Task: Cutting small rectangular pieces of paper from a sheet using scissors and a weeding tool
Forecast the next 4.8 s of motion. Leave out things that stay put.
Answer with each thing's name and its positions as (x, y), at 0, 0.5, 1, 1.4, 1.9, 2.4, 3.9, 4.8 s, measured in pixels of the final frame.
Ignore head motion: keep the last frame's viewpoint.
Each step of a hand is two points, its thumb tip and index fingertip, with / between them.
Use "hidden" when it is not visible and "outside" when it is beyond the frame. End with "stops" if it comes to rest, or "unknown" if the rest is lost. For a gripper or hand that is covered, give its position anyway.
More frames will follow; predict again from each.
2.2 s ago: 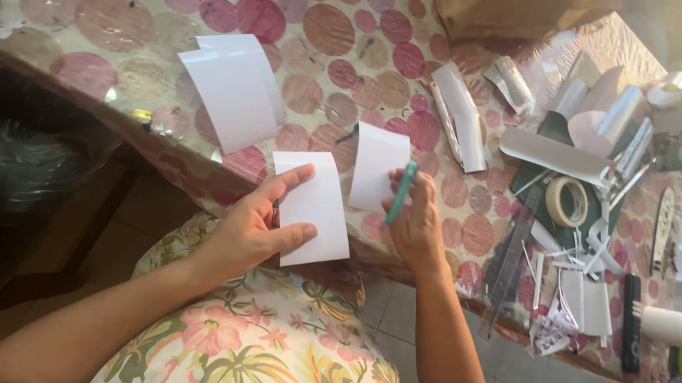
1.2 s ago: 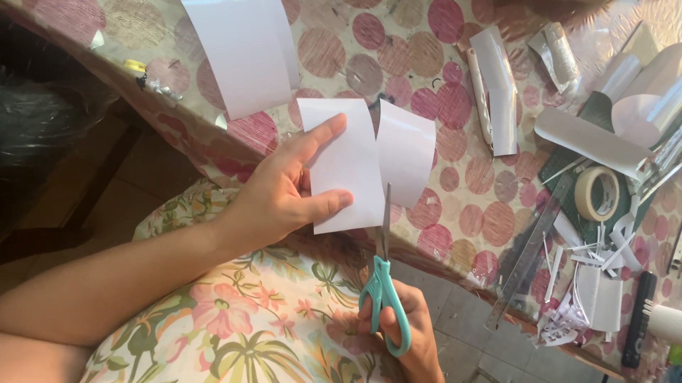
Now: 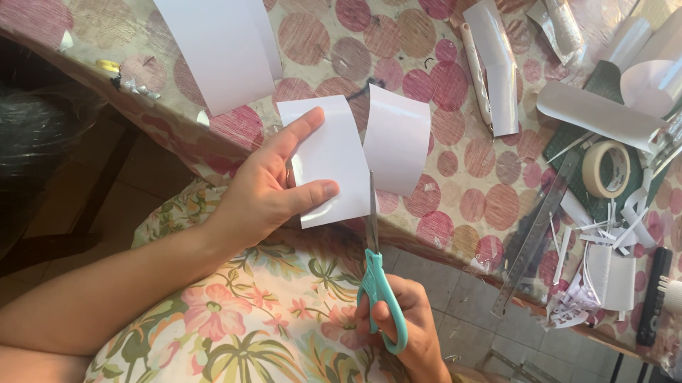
teal-handled scissors: (374, 262) (372, 257) (369, 246) (368, 248) (368, 252) (368, 254) (382, 248) (461, 231)
small white paper rectangle: (327, 162) (326, 162) (323, 156) (323, 155) (324, 153) (332, 168) (351, 214) (358, 231)
left hand: (332, 186)/(322, 113) (332, 184)/(322, 114) (327, 173)/(315, 115) (329, 177)/(317, 110) (330, 181)/(319, 110) (336, 208)/(334, 129) (342, 256)/(360, 175) (338, 261)/(356, 251)
right hand: (378, 306)/(360, 319) (377, 297)/(361, 312) (376, 282)/(355, 304) (370, 285)/(358, 303) (369, 286)/(361, 306) (364, 288)/(356, 303) (356, 281)/(354, 286) (391, 240)/(424, 214)

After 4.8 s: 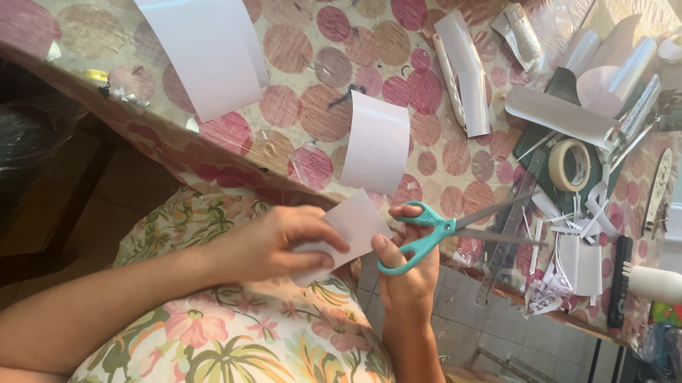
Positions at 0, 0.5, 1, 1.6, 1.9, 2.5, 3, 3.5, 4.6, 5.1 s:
teal-handled scissors: (442, 228) (385, 297) (374, 284) (372, 284) (371, 281) (371, 276) (429, 248) (451, 223) hidden hidden
small white paper rectangle: (346, 232) (322, 217) (322, 231) (323, 234) (323, 233) (320, 250) (319, 271) (350, 218) (296, 216) (299, 216)
left hand: (328, 262)/(345, 251) (311, 240)/(328, 218) (313, 256)/(338, 232) (315, 257)/(339, 234) (316, 256)/(342, 234) (322, 269)/(349, 250) (322, 289)/(331, 271) (316, 249)/(333, 205) (276, 239)/(278, 228) (274, 226)/(297, 212)
right hand: (378, 240)/(407, 213) (388, 336)/(371, 334) (378, 323)/(373, 331) (375, 322)/(378, 328) (367, 318)/(377, 326) (360, 310)/(375, 319) (370, 276)/(382, 234) (390, 235)/(415, 208) unknown

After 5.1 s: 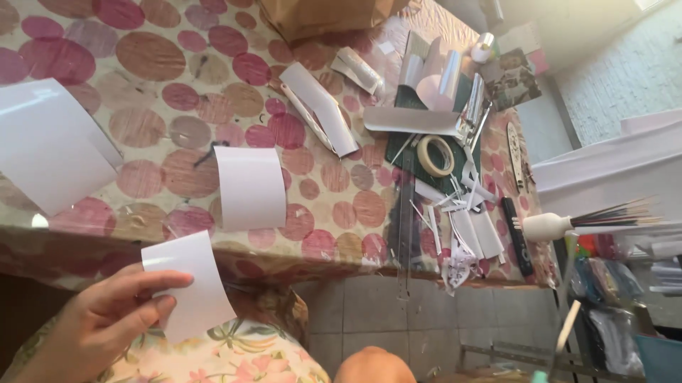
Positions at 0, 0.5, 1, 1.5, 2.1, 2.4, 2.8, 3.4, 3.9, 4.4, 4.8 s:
teal-handled scissors: hidden (502, 329) (285, 315) (274, 313) (269, 313) (265, 312) (266, 312) (267, 309) (266, 305) (272, 299) (278, 294)
small white paper rectangle: (190, 285) (198, 262) (202, 243) (201, 239) (203, 241) (203, 243) (204, 244) (211, 251) (216, 261) (223, 270) (230, 278)
left hand: (163, 304)/(187, 281) (190, 303)/(194, 262) (201, 276)/(200, 223) (199, 269)/(194, 211) (204, 274)/(197, 214) (206, 277)/(198, 216) (206, 278)/(198, 216) (215, 292)/(207, 227) (220, 302)/(217, 239) (223, 311)/(227, 245) (229, 319)/(236, 251)

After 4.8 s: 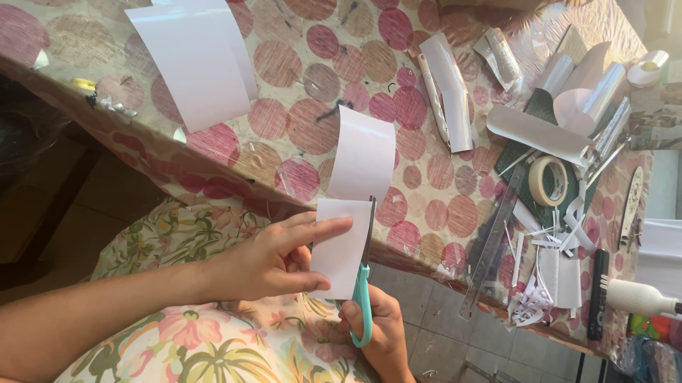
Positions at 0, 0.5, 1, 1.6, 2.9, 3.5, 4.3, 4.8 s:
teal-handled scissors: (362, 272) (414, 277) (585, 212) (532, 48) (522, 65) (528, 78) (483, 76) (517, 73)
small white paper rectangle: (340, 249) (341, 248) (511, 168) (466, 35) (427, 30) stops
curled white paper rectangle: (363, 155) (363, 155) (363, 155) (363, 155) (372, 167) (388, 168) (379, 141) (394, 105)
left hand: (325, 286)/(350, 224) (329, 285)/(355, 229) (295, 236)/(316, 196) (295, 216)/(314, 190) (355, 182)/(362, 149) (383, 181)/(403, 124) (378, 156)/(376, 69) (278, 142)/(289, 71)
right hand: (347, 302)/(346, 318) (355, 295)/(374, 264) (522, 196)/(546, 197) (492, 55)/(512, 53) (475, 74)/(488, 73) (487, 83)/(493, 83) (437, 99)/(450, 87) (458, 93)/(475, 83)

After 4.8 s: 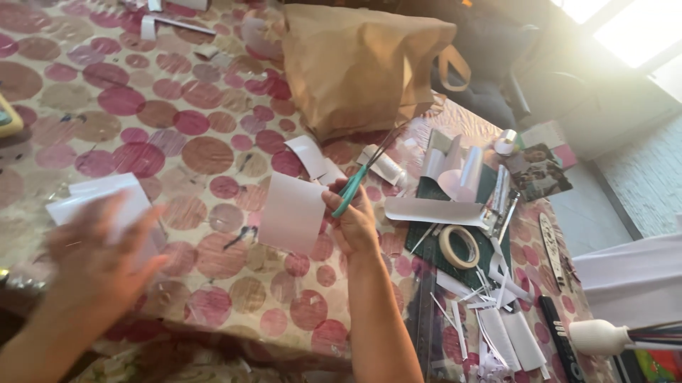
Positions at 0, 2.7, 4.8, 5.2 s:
teal-handled scissors: (362, 172) (370, 179) (357, 313) (316, 315)
curled white paper rectangle: (292, 214) (303, 195) (302, 224) (304, 231)
stack of glossy white sheets: (109, 216) (132, 198) stops
left hand: (170, 267)/(164, 212) (254, 313)/(259, 271) (291, 222)/(301, 195) (297, 233)/(306, 201)
right hand: (326, 194)/(338, 185) (341, 187)/(354, 179) (349, 344)/(330, 348) (310, 339)/(290, 358)

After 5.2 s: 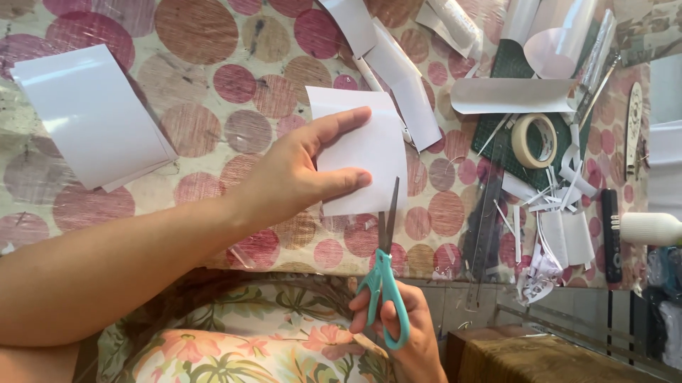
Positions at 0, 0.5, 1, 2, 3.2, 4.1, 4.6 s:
teal-handled scissors: (384, 264) (389, 263) (387, 260) (387, 258) (402, 249) (470, 242) (463, 263)
curled white paper rectangle: (360, 152) (359, 155) (361, 159) (371, 170) (385, 214) (368, 253) (366, 239)
left hand: (366, 178)/(369, 113) (367, 178)/(367, 118) (368, 186)/(369, 123) (377, 207)/(384, 136) (379, 252)/(405, 189) (363, 284)/(404, 260) (365, 251)/(359, 240)
right hand: (386, 304)/(355, 305) (390, 301)/(361, 306) (386, 298)/(362, 309) (375, 293)/(363, 310) (382, 281)/(367, 286) (428, 256)/(423, 226) (396, 266)/(428, 238)

